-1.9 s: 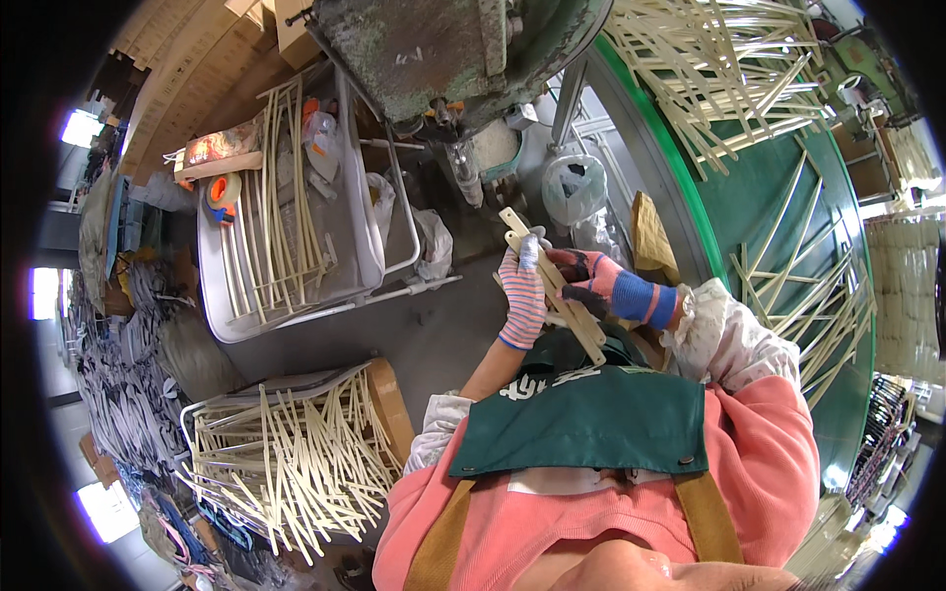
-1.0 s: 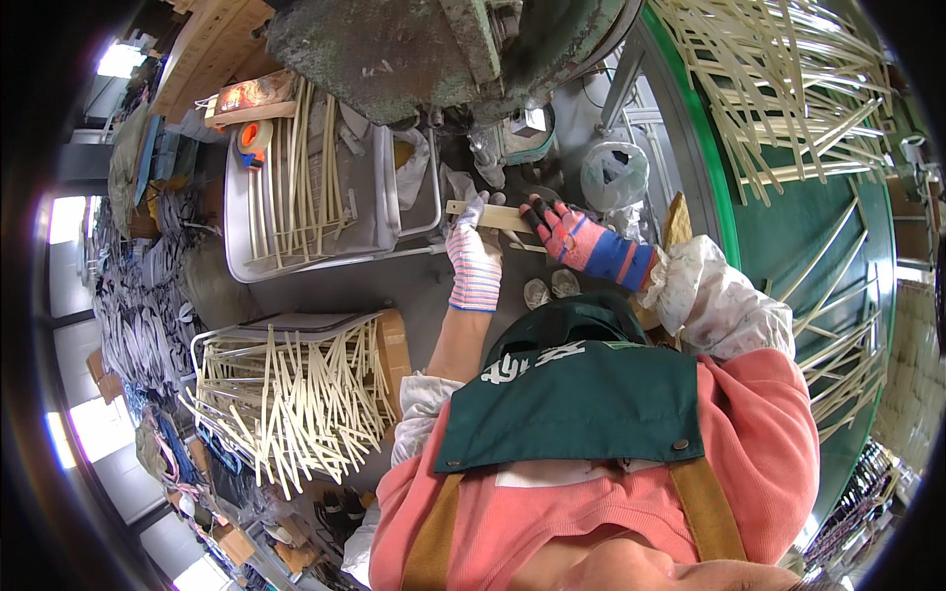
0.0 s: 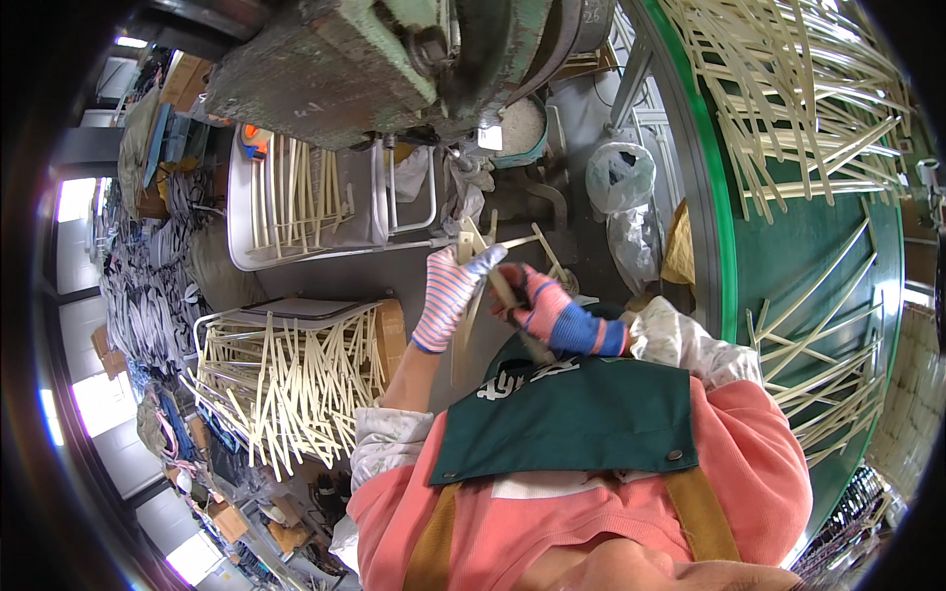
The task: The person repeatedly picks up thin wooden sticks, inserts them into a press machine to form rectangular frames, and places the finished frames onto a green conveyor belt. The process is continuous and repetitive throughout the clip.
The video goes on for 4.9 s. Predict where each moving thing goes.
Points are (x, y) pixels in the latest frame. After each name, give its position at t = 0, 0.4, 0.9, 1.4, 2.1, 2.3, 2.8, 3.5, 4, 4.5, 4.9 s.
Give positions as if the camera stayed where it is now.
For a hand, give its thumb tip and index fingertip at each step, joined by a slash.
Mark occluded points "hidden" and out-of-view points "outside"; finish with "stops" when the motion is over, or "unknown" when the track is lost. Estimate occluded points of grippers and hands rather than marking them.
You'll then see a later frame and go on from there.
cream hinged stick frame assembly: (495, 281) (478, 319) (434, 375) (545, 283) (482, 247) (486, 250) (479, 236) (495, 242) (501, 256) (490, 231) (485, 215)
left hand: (491, 248)/(481, 262) (427, 368)/(407, 370) (245, 513)/(248, 504) (366, 338)/(373, 334) (458, 204)/(470, 202) (473, 194)/(486, 192) (467, 171)/(473, 178) (474, 174)/(477, 189) (460, 241)/(472, 236) (448, 222)/(456, 210) (447, 196)/(456, 196)
right hand: (509, 310)/(495, 280) (557, 276)/(553, 268) (592, 230)/(584, 237) (856, 142)/(845, 127) (528, 288)/(505, 277) (534, 309)/(511, 303) (525, 303)/(508, 296) (530, 162)/(521, 152) (517, 139)/(521, 128) (511, 117)/(521, 107) (511, 138)/(510, 123)

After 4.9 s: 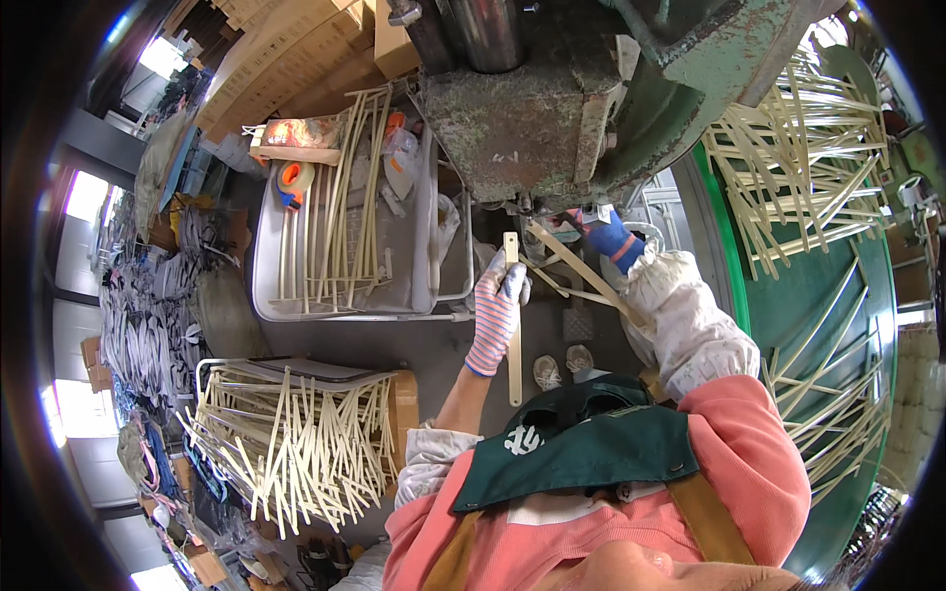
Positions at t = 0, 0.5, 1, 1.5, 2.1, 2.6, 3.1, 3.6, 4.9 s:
cream hinged stick frame assembly: (553, 284) (553, 282) (554, 292) (540, 292) (534, 268) (532, 264) (445, 392) (500, 386) (546, 294)
left hand: (519, 265)/(526, 265) (526, 250)/(528, 232) (529, 248)/(525, 220) (517, 261)/(509, 241) (482, 281)/(481, 296) (479, 275)/(478, 283) (306, 384)/(295, 372) (342, 442)/(342, 440) (536, 235)/(534, 243)
right hand: (558, 217)/(555, 202) (552, 257)/(548, 226) (567, 271)/(551, 227) (567, 272)/(561, 236) (593, 268)/(589, 271) (595, 269)/(588, 274) (649, 292)/(642, 288) (665, 333)/(655, 329) (577, 235)/(574, 231)

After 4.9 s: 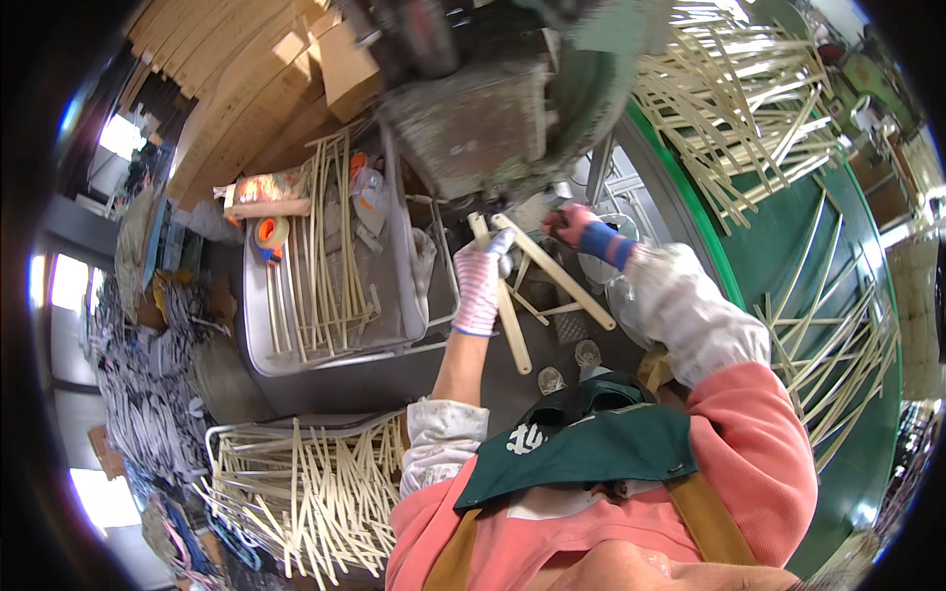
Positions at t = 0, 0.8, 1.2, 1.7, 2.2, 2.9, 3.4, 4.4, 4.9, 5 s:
cream hinged stick frame assembly: (529, 288) (526, 314) (526, 293) (520, 287) (523, 293) (527, 295) (532, 289) (527, 287) (524, 280) (523, 279)
left hand: (508, 234)/(508, 243) (502, 264)/(503, 279) (507, 245)/(508, 259) (505, 236)/(504, 250) (511, 241)/(511, 247) (511, 254)/(516, 264) (505, 257)/(512, 253) (500, 244)/(500, 227) stops
right hand: (548, 231)/(544, 228) (516, 219)/(516, 219) (526, 224)/(522, 220) (541, 254)/(537, 251) (547, 237)/(543, 236) (527, 207)/(527, 204) (526, 197)/(519, 200) (506, 224)/(504, 237) (504, 219)/(505, 240) (508, 216)/(507, 237)

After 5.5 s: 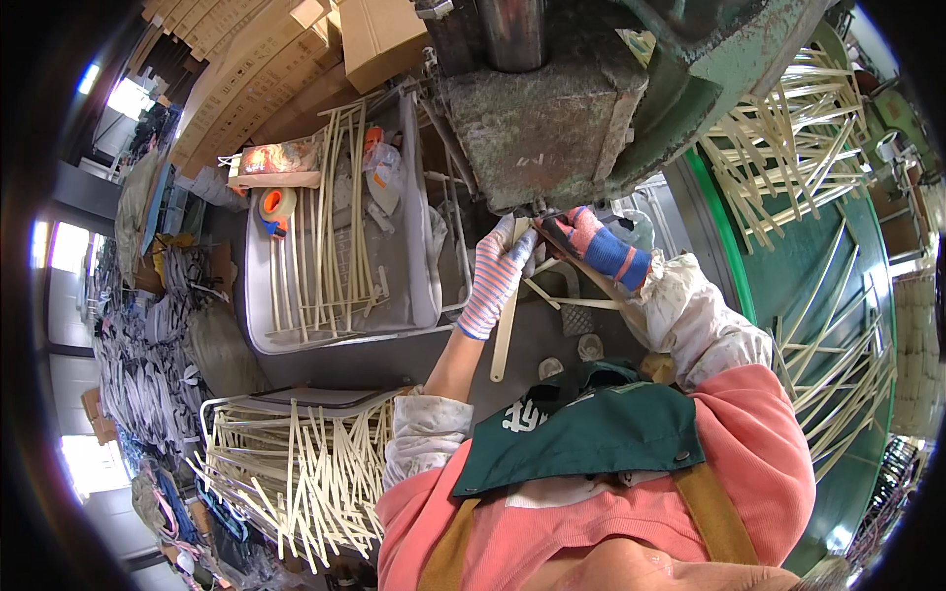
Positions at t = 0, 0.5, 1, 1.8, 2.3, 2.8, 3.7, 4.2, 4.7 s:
cream hinged stick frame assembly: (544, 287) (556, 296) (561, 289) (568, 292) (553, 341) (579, 395) (553, 431) (546, 423) (563, 363)
left hand: (534, 235)/(540, 232) (554, 254)/(555, 245) (548, 253)/(549, 240) (546, 276)/(546, 262) (515, 370)/(507, 348) (493, 409)/(479, 407) outside (484, 462)/(456, 435) (519, 384)/(519, 385)
right hand: (539, 225)/(540, 230) (539, 224)/(555, 224) (540, 226)/(533, 218) (577, 225)/(572, 219) (633, 339)/(620, 324) (674, 402)/(673, 405) (675, 305)/(655, 319) (623, 414)/(631, 399) (630, 346)/(627, 333)

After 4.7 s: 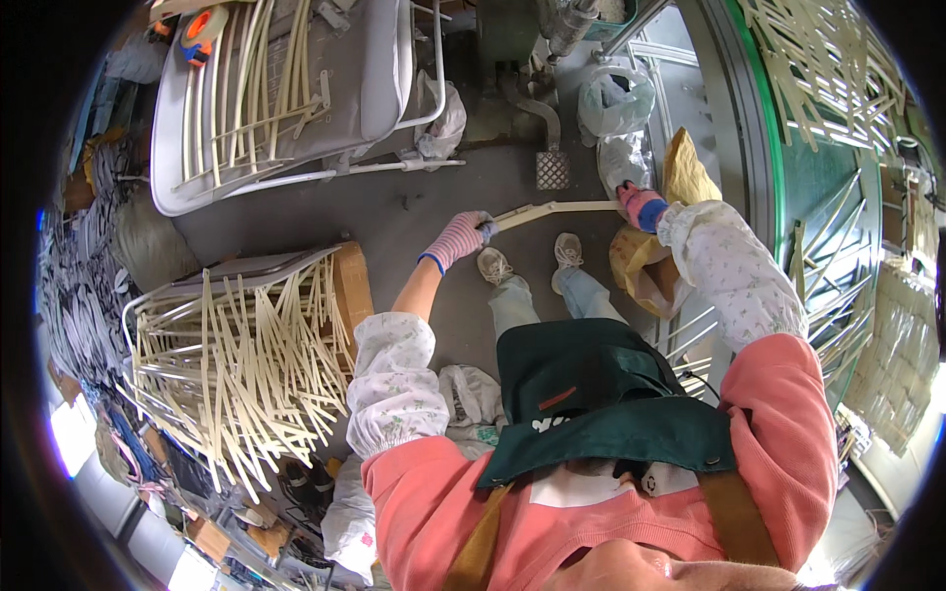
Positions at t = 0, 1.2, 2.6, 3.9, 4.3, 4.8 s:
cream hinged stick frame assembly: (550, 211) (556, 240) (550, 226) (536, 258) (629, 273) (579, 135)
left hand: (495, 231)/(493, 232) (539, 279)/(520, 291) (531, 263)/(515, 273) (221, 277)/(247, 263) (653, 226)/(602, 232) (576, 167)/(558, 58)
right hand: (629, 207)/(625, 191) (648, 244)/(647, 237) (645, 231)/(644, 221) (763, 292)/(763, 287) (784, 329)/(834, 249) (701, 169)/(678, 146)

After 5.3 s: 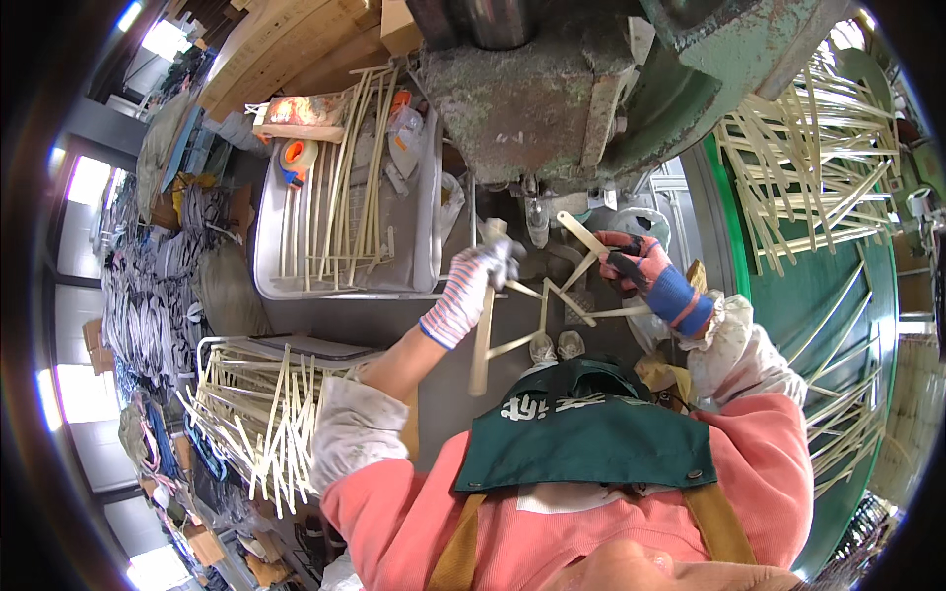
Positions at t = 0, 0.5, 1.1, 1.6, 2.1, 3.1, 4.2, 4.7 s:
cream hinged stick frame assembly: (544, 295) (561, 279) (556, 290) (555, 282) (557, 285) (546, 267) (543, 260) (546, 257)
left hand: (505, 247)/(518, 253) (544, 220)/(536, 238) (538, 246)/(541, 245) (527, 257)/(527, 234) (526, 245)/(522, 217) (522, 222)/(524, 197) (533, 225)/(538, 209) (524, 252)/(506, 220)
right hand: (604, 256)/(592, 239) (578, 233)/(571, 228) (556, 193)/(553, 189) (555, 195)/(549, 194) (555, 197)/(547, 187) (535, 206)/(542, 221) (541, 209)/(541, 220) (585, 267)/(586, 240)

